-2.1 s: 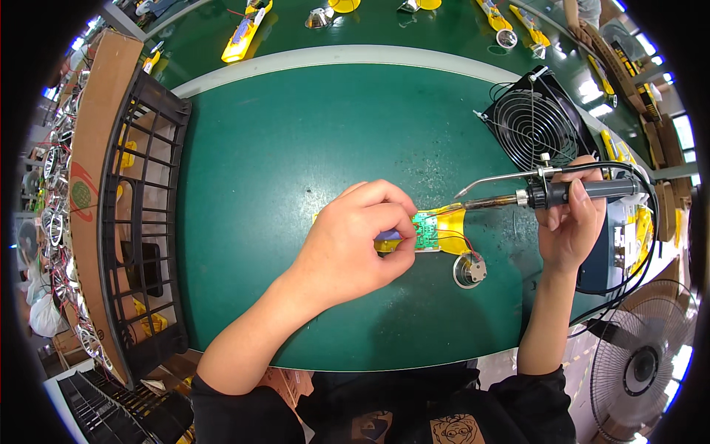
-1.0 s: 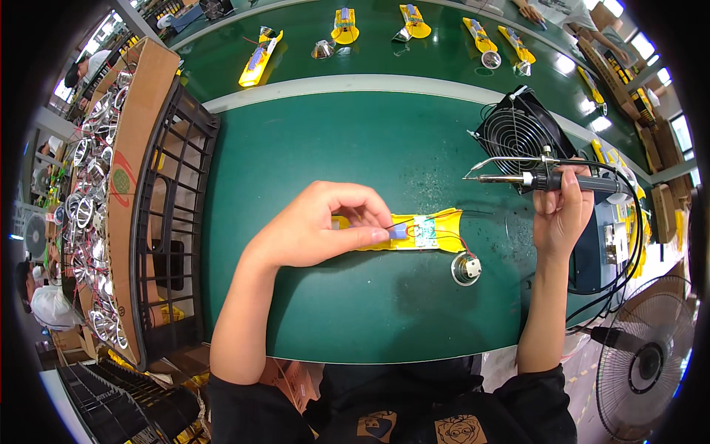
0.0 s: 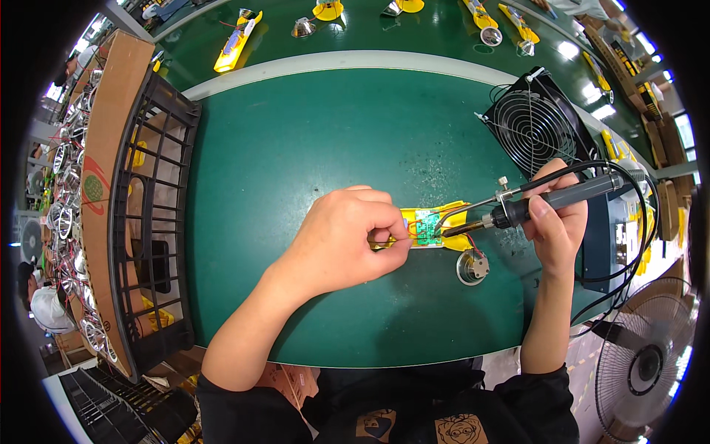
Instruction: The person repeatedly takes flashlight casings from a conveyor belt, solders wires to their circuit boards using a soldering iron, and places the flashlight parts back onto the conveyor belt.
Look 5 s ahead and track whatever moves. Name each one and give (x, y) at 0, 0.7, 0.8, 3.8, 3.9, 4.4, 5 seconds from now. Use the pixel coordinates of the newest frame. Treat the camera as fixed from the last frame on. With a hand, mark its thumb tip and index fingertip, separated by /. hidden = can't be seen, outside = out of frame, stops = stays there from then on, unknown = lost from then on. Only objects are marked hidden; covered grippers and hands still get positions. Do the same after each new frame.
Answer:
soldering iron with solder feeder: (515, 213) (510, 214) (510, 214) (513, 212) (517, 211) (532, 202) (541, 168)
right hand: (535, 201)/(538, 198) (532, 201)/(534, 195) (532, 201)/(533, 195) (537, 200)/(538, 194) (542, 199)/(541, 194) (560, 190)/(557, 183) (546, 168)/(549, 164)

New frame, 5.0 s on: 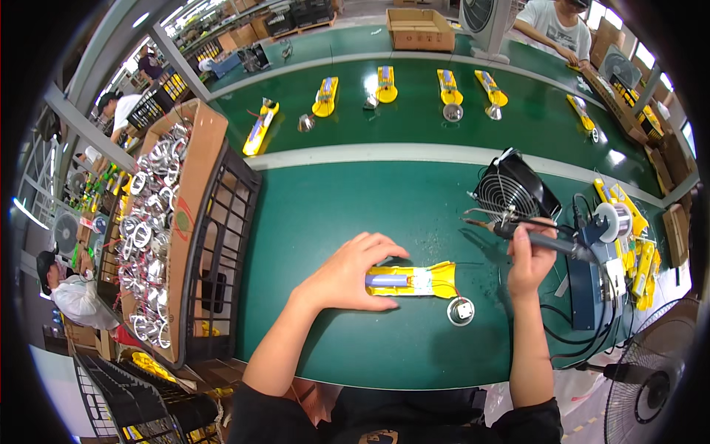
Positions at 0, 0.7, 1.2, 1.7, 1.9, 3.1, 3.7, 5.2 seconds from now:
soldering iron with solder feeder: (515, 231) (491, 247) (483, 245) (494, 237) (495, 233) (532, 234) (536, 238) (491, 267)
yellow flashlight casing with reflector: (406, 281) (348, 83) (310, 131) stops
yellow flashlight casing with reflector: (325, 95) (325, 95) (317, 97) (351, 124) (392, 257) (424, 289) stops
left hand: (394, 288)/(399, 264) (345, 106)/(325, 107) (324, 105)/(310, 106) (330, 138)/(336, 116) (370, 235)/(395, 228) (423, 292)/(428, 286) (421, 300)/(421, 295) (419, 299)/(419, 295)
right hand: (518, 230)/(522, 226) (483, 245)/(490, 239) (475, 246)/(485, 243) (490, 234)/(492, 232) (492, 226)/(494, 226) (546, 230)/(548, 226) (558, 228)/(553, 228) (509, 254)/(508, 250)

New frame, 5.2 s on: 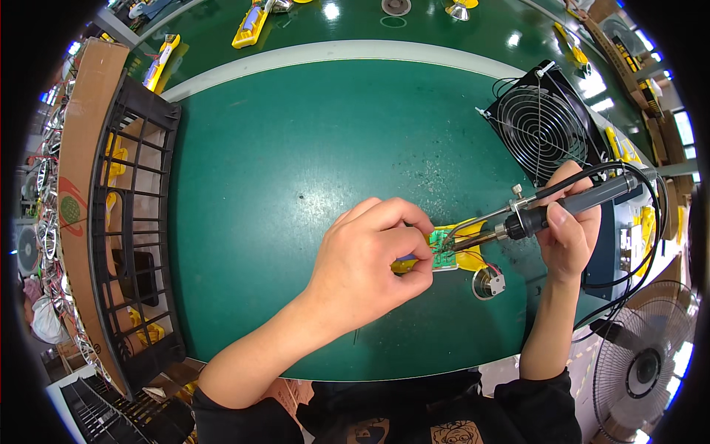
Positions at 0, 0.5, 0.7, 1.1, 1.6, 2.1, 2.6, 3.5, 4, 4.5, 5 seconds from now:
soldering iron with solder feeder: (526, 222) (522, 223) (523, 222) (524, 222) (522, 220) (549, 209) (559, 197) (568, 176) (540, 217) (525, 224) (522, 224)
yellow flashlight casing with reflector: (422, 251) (423, 250) (423, 251) (423, 251) (423, 252) (422, 249) (406, 248) (414, 247) stops
left hand: (417, 261)/(418, 257) (414, 260)/(415, 255) (414, 260)/(415, 255) (415, 260)/(416, 256) (414, 259)/(415, 256) (414, 259)/(415, 254) (310, 277)/(311, 272) (406, 254)/(404, 248) (402, 261)/(403, 259) unknown
right hand: (556, 209)/(549, 199) (552, 209)/(545, 200) (553, 209)/(546, 200) (554, 207)/(547, 198) (550, 203)/(545, 196) (584, 198)/(570, 186) (592, 185)/(579, 176) (604, 173)/(591, 169) (572, 199)/(561, 193) (552, 208)/(546, 199) (547, 208)/(545, 201)

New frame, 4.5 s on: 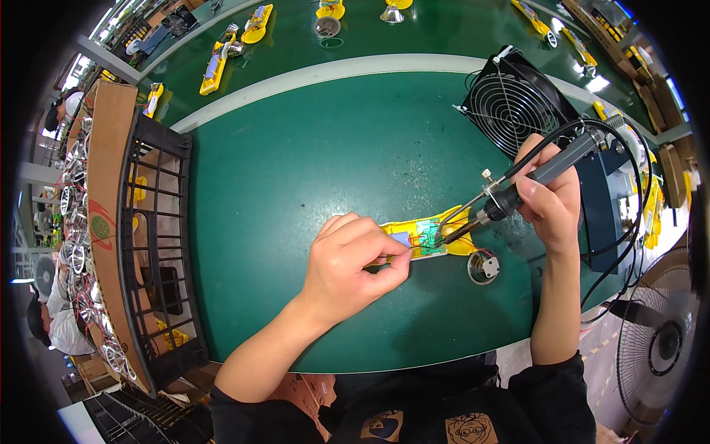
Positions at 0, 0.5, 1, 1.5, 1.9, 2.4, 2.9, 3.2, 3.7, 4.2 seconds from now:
soldering iron with solder feeder: (504, 203) (500, 204) (500, 205) (497, 206) (516, 196) (530, 170) (522, 153) (509, 156) (510, 163) (487, 172)
yellow flashlight casing with reflector: (408, 239) (408, 240) (408, 240) (407, 239) (406, 239) (406, 239) (404, 235) (402, 243) (306, 59) (240, 62)
right hand: (526, 183)/(522, 176) (520, 184)/(521, 179) (521, 186)/(520, 178) (519, 187)/(523, 183) (538, 174)/(534, 169) (559, 151)/(552, 148) (540, 149)/(541, 141) (514, 154)/(520, 146) (503, 161)/(507, 158) (485, 178)/(490, 168)

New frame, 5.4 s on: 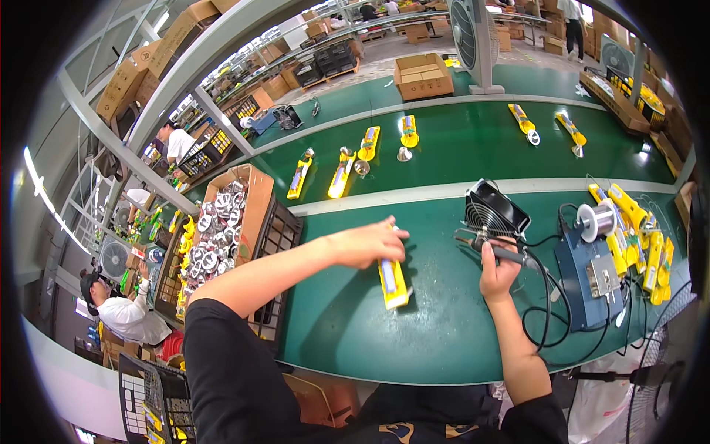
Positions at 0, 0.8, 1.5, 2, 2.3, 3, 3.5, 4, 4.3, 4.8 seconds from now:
soldering iron with solder feeder: (488, 246) (501, 241) (516, 244) (494, 266) (476, 280) (469, 277) (468, 277) (469, 278) (478, 273) (490, 260)
yellow flashlight casing with reflector: (390, 277) (418, 296) (430, 303) stops
left hand: (379, 257)/(398, 258) (413, 312)/(425, 282) (424, 305)/(428, 302) (422, 312)/(421, 306) (421, 310)/(417, 307) (421, 304)/(416, 304) unknown
right hand: (485, 245)/(489, 243) (509, 237)/(512, 237) (531, 235)/(525, 237) (505, 250)/(510, 250) (486, 267)/(493, 264) (477, 265)/(485, 263) (477, 265)/(485, 263) (476, 266)/(484, 264) (486, 259)/(493, 257) (501, 247)/(504, 244)

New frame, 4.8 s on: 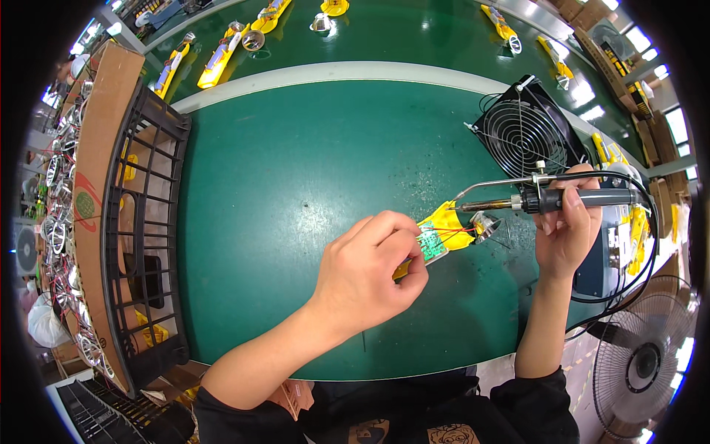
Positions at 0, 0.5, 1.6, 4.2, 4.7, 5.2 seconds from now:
soldering iron with solder feeder: (543, 201) (556, 189) (565, 184) (508, 223) (526, 216) (542, 188)
left hand: (409, 255)/(408, 253) (402, 244)/(396, 241) (413, 256)/(409, 247) (406, 265)/(402, 266) (407, 264)/(407, 260) (404, 261)/(406, 259)
right hand: (572, 189)/(565, 183) (583, 180)/(577, 179) (590, 176)/(582, 176) (530, 211)/(528, 205) (553, 201)/(547, 198) (567, 180)/(563, 173)

